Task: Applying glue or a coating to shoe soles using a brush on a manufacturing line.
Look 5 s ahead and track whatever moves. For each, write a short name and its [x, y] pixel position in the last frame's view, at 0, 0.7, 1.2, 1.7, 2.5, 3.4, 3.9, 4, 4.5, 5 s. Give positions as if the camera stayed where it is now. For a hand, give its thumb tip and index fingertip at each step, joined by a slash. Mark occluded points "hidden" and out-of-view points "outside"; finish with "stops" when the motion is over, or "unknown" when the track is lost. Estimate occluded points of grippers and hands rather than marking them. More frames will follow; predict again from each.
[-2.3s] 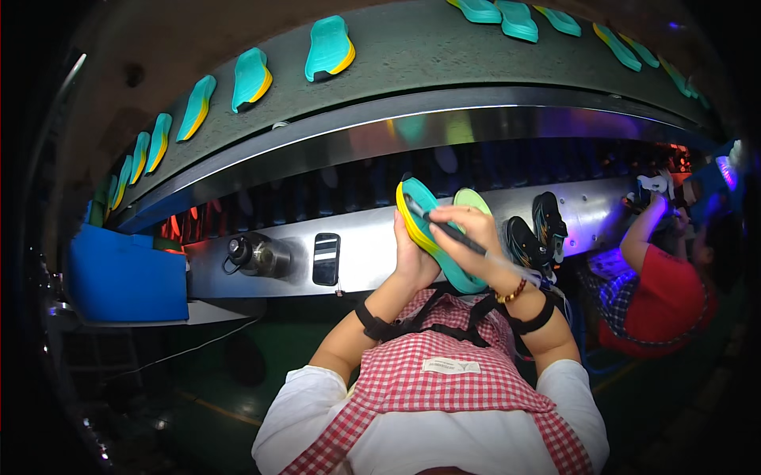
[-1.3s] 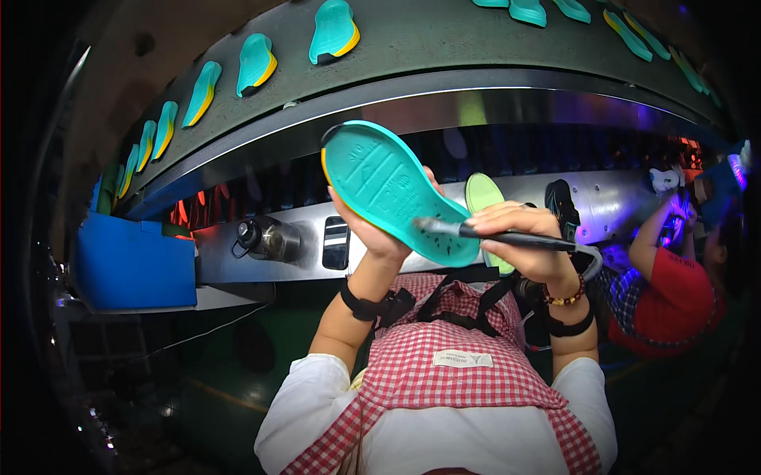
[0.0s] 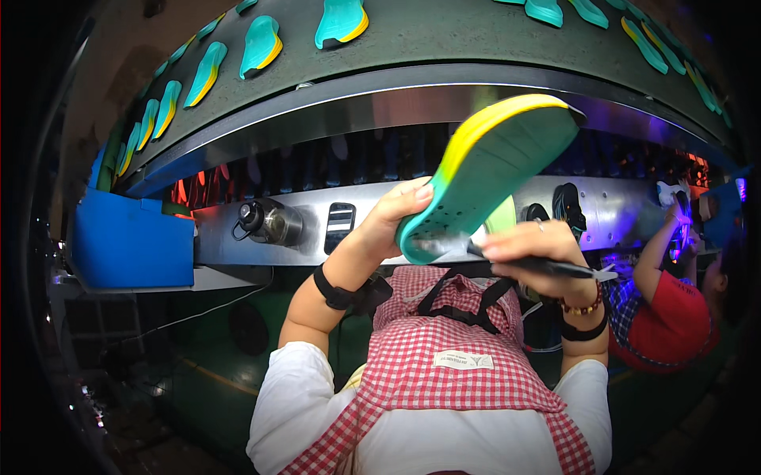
black-handled glue brush: [517, 259] [515, 278] [520, 245] [496, 223] [490, 243] [487, 234] [482, 232] [480, 273] [481, 255] [491, 243]
teal and yellow shoe sole: [487, 176] [453, 224] [432, 212] [423, 215] [385, 178] [402, 147] [412, 128] [413, 131] [468, 203] [446, 219]
left hand: [427, 188]/[463, 184] [412, 199]/[443, 203] [363, 185]/[405, 196] [374, 173]/[444, 170] [323, 161]/[395, 127] [353, 161]/[413, 137] [357, 144]/[402, 118] [358, 141]/[407, 122] [432, 165]/[459, 176] [429, 187]/[444, 194]
right hand: [498, 271]/[492, 256] [514, 289]/[504, 283] [513, 257]/[514, 239] [482, 228]/[479, 211] [473, 253]/[467, 236] [474, 247]/[470, 228] [471, 252]/[465, 236] [468, 288]/[462, 277] [475, 267]/[462, 257] [500, 248]/[479, 244]

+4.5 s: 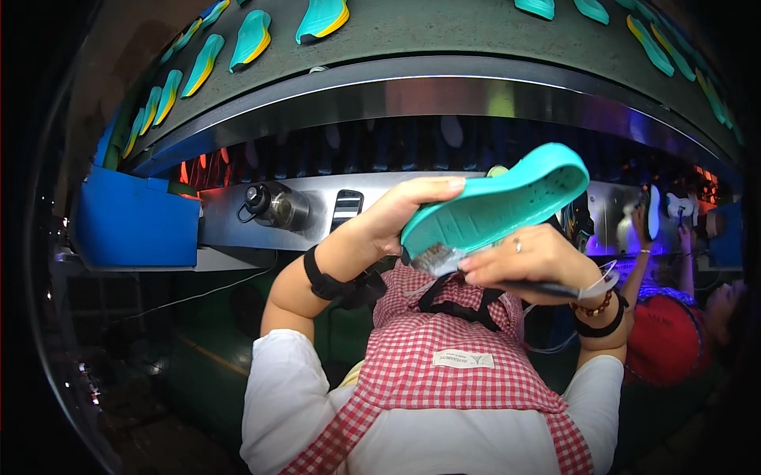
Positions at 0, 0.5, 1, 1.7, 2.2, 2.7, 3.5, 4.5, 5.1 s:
black-handled glue brush: [502, 277] [514, 264] [535, 244] [503, 233] [532, 207] [581, 262] [558, 295] [555, 291] [579, 268]
teal and yellow shoe sole: [497, 208] [474, 223] [454, 217] [468, 197] [479, 217] [403, 28] outside stops
left hand: [460, 181]/[488, 190] [457, 202]/[472, 205] [433, 199]/[452, 199] [439, 190]/[465, 194] [465, 208]/[484, 208] [377, 35]/[434, 23] [474, 142]/[465, 126] [492, 123]/[495, 122] [515, 192]/[513, 173]
right hand: [495, 287]/[483, 279] [523, 269]/[502, 265] [531, 255]/[523, 239] [494, 231]/[490, 220] [526, 199]/[527, 189] [594, 269]/[590, 254] [565, 304]/[564, 294] [561, 298]/[560, 289] [585, 272]/[581, 265]

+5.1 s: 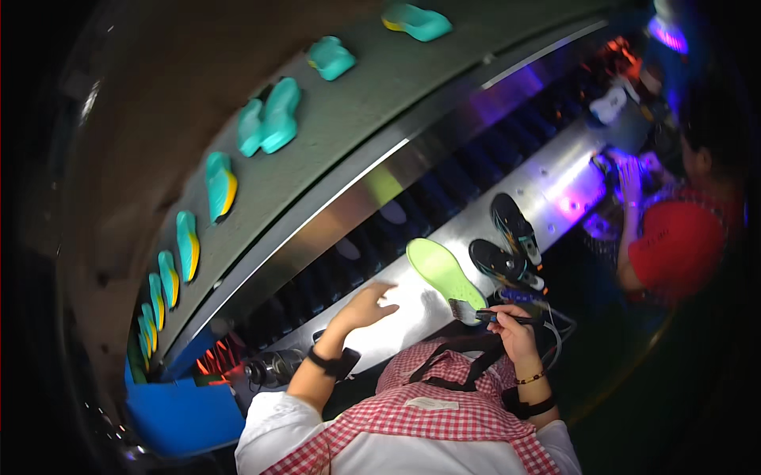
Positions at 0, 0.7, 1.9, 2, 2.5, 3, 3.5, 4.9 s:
black-handled glue brush: [491, 316] [476, 305] [505, 260] [496, 265] [479, 274] [476, 275] [480, 278] [459, 305]
teal and yellow shoe sole: [250, 126] [261, 140] [368, 309] [375, 309] [389, 304] [410, 293] [364, 346] [364, 346]
teal and yellow shoe sole: [279, 114] [277, 125] [402, 293] [408, 295] [408, 295] hidden hidden hidden
teal and yellow shoe sole: [417, 20] [417, 20] [417, 20] [417, 20] [417, 20] [417, 20] [417, 20] [321, 323]
left hand: [393, 293]/[386, 276] [270, 163]/[260, 128] [409, 334]/[400, 327] [414, 336]/[408, 326] [397, 320]/[390, 323] [412, 311]/[406, 312] [353, 259]/[362, 275] [295, 374]/[322, 329]
right hand: [500, 315]/[493, 311] [484, 302]/[475, 299] [517, 256]/[509, 248] [510, 264]/[502, 255] [492, 272]/[483, 264] [490, 271]/[481, 264] [488, 273]/[479, 269] [469, 309]/[454, 294]

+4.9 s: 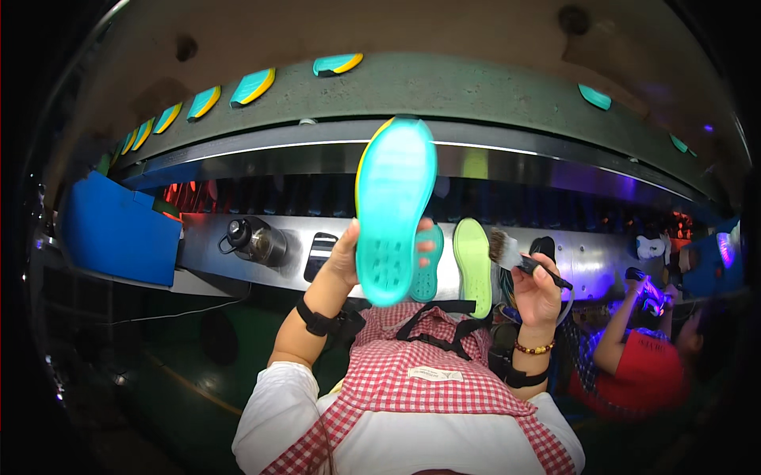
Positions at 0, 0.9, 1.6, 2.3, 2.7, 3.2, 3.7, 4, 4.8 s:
black-handled glue brush: [530, 265] [441, 266] [466, 258] [470, 291] [460, 287] [467, 272] [468, 316] [488, 318] [480, 289]
teal and yellow shoe sole: [394, 209] [415, 241] [431, 253] [405, 238] [368, 210] [384, 198] [461, 242] [449, 272] [409, 251]
left hand: [373, 225]/[417, 208] [375, 222]/[418, 213] [383, 219]/[439, 214] [348, 211]/[416, 199] [298, 206]/[376, 173] [318, 196]/[398, 174] [415, 240]/[446, 243] [424, 256]/[445, 259] [356, 205]/[426, 204]
right hand: [535, 272]/[533, 254] [433, 268]/[430, 256] [458, 267]/[450, 252] [458, 298]/[452, 284] [461, 290]/[456, 278] [470, 279]/[463, 266] [461, 328]/[453, 314] [485, 325]/[473, 320] [478, 299]/[476, 283]

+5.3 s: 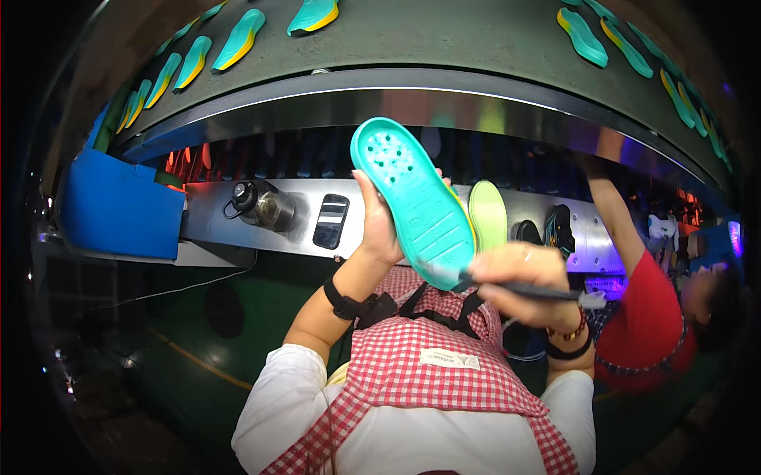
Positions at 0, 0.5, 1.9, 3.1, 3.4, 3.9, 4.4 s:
black-handled glue brush: [502, 285] [494, 290] [490, 279] [516, 257] [496, 243] [512, 226] [492, 257]
teal and yellow shoe sole: [414, 203] [404, 176] [475, 154] [461, 210] [474, 208] [462, 211] [452, 203]
left hand: [352, 172]/[426, 156] [340, 157]/[424, 133] [423, 147]/[467, 152] [437, 194]/[459, 194] [441, 197]/[465, 199] [442, 206]/[460, 206] [426, 197]/[444, 189]
right hand: [484, 290]/[479, 274] [485, 295]/[480, 280] [483, 290]/[480, 274] [511, 268]/[498, 249] [494, 244]/[487, 234] [508, 219]/[508, 211] [494, 255]/[486, 248]

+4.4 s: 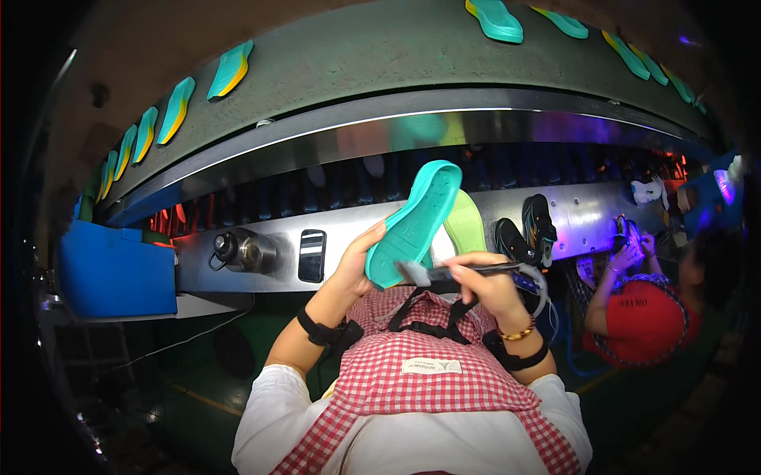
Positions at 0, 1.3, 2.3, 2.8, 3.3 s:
black-handled glue brush: [461, 271] [479, 241] [469, 232] hidden hidden
black smartphone with strap: [312, 255] [320, 253] hidden [90, 63] [82, 71]
left hand: [385, 226]/[405, 211] [329, 268]/[313, 259] unknown
right hand: [462, 269]/[454, 263] [500, 242]/[492, 234] [478, 231]/[471, 225] unknown

